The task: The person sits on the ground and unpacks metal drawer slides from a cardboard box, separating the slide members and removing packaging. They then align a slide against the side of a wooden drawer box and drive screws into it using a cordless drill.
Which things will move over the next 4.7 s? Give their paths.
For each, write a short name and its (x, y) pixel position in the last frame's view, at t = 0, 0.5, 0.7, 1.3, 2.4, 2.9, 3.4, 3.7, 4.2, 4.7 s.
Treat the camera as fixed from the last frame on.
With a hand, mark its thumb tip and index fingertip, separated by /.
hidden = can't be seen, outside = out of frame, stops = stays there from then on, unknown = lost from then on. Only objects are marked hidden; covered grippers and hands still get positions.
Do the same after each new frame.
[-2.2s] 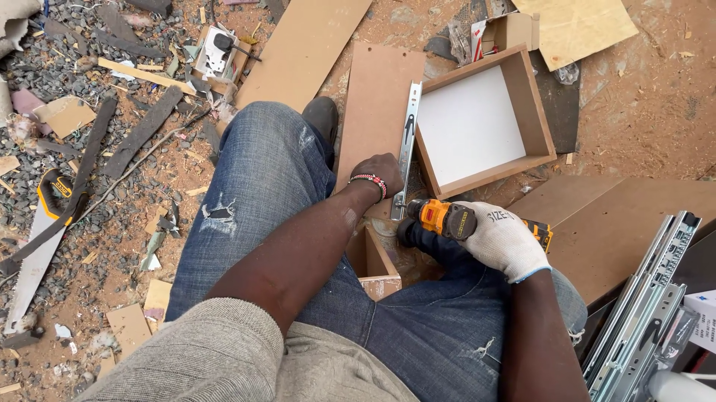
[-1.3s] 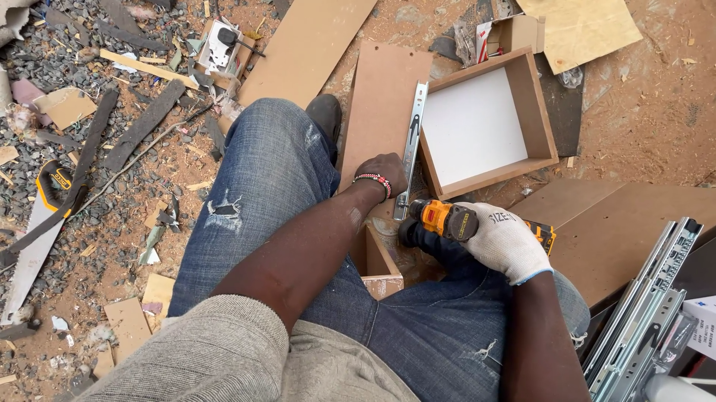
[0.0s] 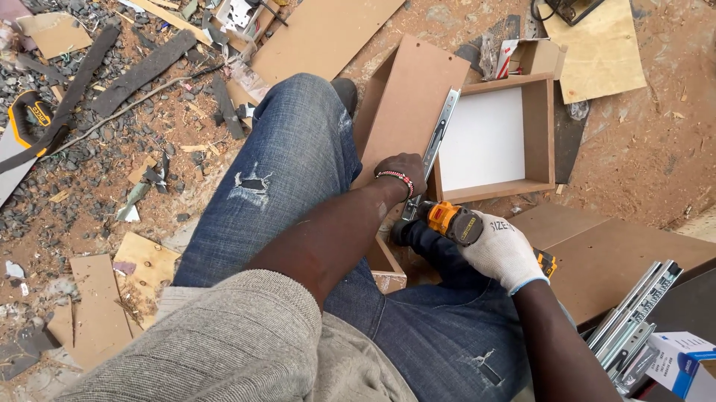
orange cordless drill: (469, 229) (469, 230) (467, 230) (467, 232) (473, 247) (521, 252) (509, 279) (493, 266) (478, 266) (472, 261)
brown wooden drawer box: (407, 116) (406, 117) (407, 118) (411, 116) (404, 124) (400, 153) stops
metal drawer slide: (433, 150) (433, 150) (433, 151) (438, 149) (431, 159) (422, 186) stops
left hand: (413, 181)/(411, 177) (416, 182)/(412, 178) (415, 181)/(411, 177) (418, 183)/(415, 179) (417, 195)/(412, 186) (449, 162)/(461, 165) (455, 183)/(468, 182) (444, 184)/(463, 185) (444, 180)/(439, 183) (450, 180)/(439, 186)
right hand: (467, 242)/(468, 236) (467, 240)/(466, 234) (464, 238)/(466, 234) (466, 235)/(466, 236) (474, 253)/(461, 233) (497, 257)/(519, 254) (484, 282)/(503, 269) (467, 274)/(479, 261) (456, 275)/(466, 262) (455, 272)/(464, 260)

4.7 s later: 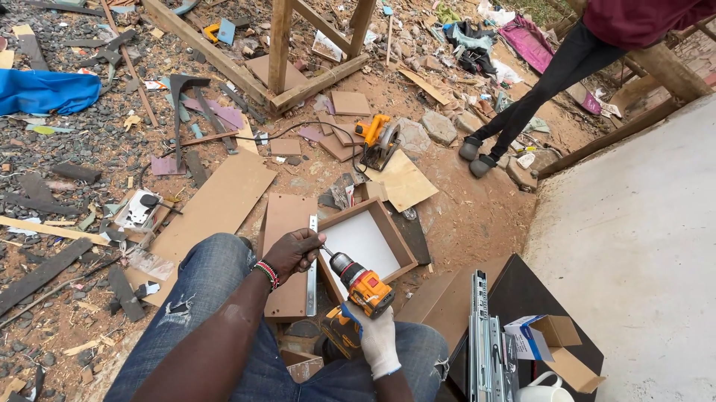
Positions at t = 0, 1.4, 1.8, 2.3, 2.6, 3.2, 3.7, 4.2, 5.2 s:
orange cordless drill: (360, 294) (387, 266) (395, 248) (400, 245) (398, 241) (392, 239) (369, 237) (355, 226) (353, 228)
left hand: (323, 237)/(318, 245) (314, 248)/(301, 246) (304, 250)/(296, 251) (306, 248)/(298, 250) (308, 246)/(300, 248) (311, 245)/(304, 248) (310, 248)/(303, 251) (314, 252)/(308, 256) (314, 256)/(308, 256)
right hand: (350, 305)/(355, 297) (372, 266)/(375, 274) (381, 245)/(384, 257) (386, 240)/(387, 249) (384, 239)/(386, 247) (375, 237)/(377, 248) (353, 239)/(361, 254) (342, 234)/(351, 243) (341, 236)/(349, 246)

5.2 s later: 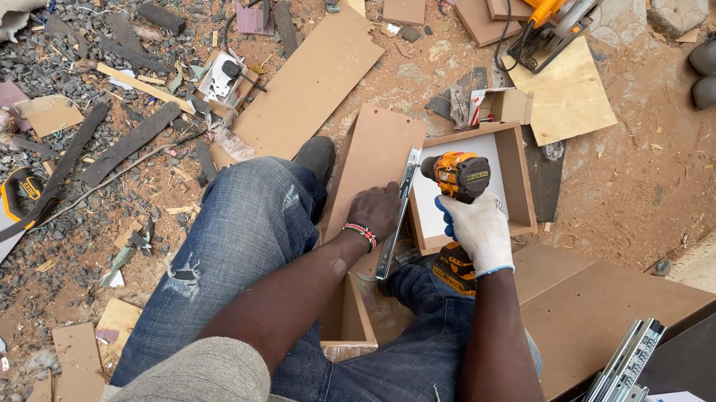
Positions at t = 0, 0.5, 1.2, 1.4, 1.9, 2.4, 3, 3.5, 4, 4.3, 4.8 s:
orange cordless drill: (459, 191) (458, 191) (463, 181) (460, 179) (456, 176) (453, 177) (454, 181) (449, 180) (458, 187) (489, 208) outside
brown wooden drawer box: (375, 181) (374, 181) (376, 182) (376, 183) (375, 182) (373, 184) (377, 185) (377, 184) (380, 184) (369, 183) (360, 169)
metal drawer slide: (398, 212) (399, 213) (402, 215) (402, 214) (401, 215) (400, 215) (402, 217) (402, 215) (404, 213) (395, 208) (386, 187)
left hand: (400, 200)/(393, 197) (401, 201)/(393, 196) (402, 205)/(397, 200) (402, 204)/(397, 200) (401, 205)/(397, 199) (401, 206)/(396, 199) (401, 216)/(398, 200) (400, 216)/(398, 196) (402, 204)/(400, 193) (393, 198)/(386, 194) (343, 155)/(308, 152)
right hand: (438, 199)/(446, 214) (440, 201)/(446, 214) (451, 198)/(456, 210) (451, 199)/(456, 208) (452, 193)/(453, 201) (450, 195)/(450, 203) (450, 197)/(449, 206) (450, 201)/(450, 208) (455, 210)/(456, 212) (466, 231)/(476, 225) outside

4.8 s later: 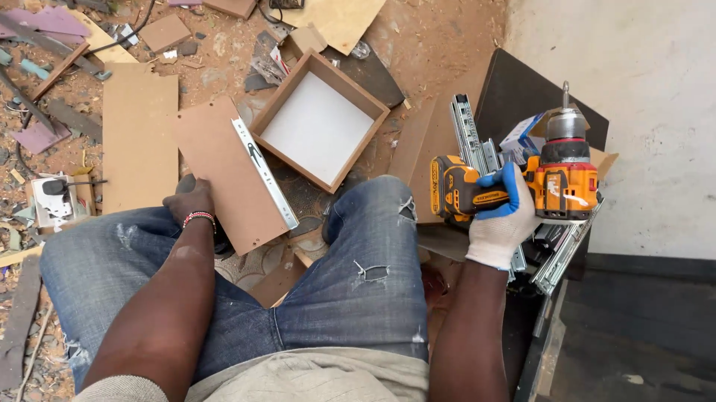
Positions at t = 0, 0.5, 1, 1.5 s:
orange cordless drill: (531, 184) (531, 205) (532, 193) (536, 204)
metal drawer slide: (265, 173) (259, 172) (258, 172) (263, 140)
left hand: (203, 175)/(174, 196) (223, 178)/(205, 214) (218, 180)/(205, 217) (203, 149)/(217, 163)
right hand: (515, 162)/(500, 182) (505, 186)/(500, 207) (501, 183)/(510, 182) (519, 252)/(534, 247)

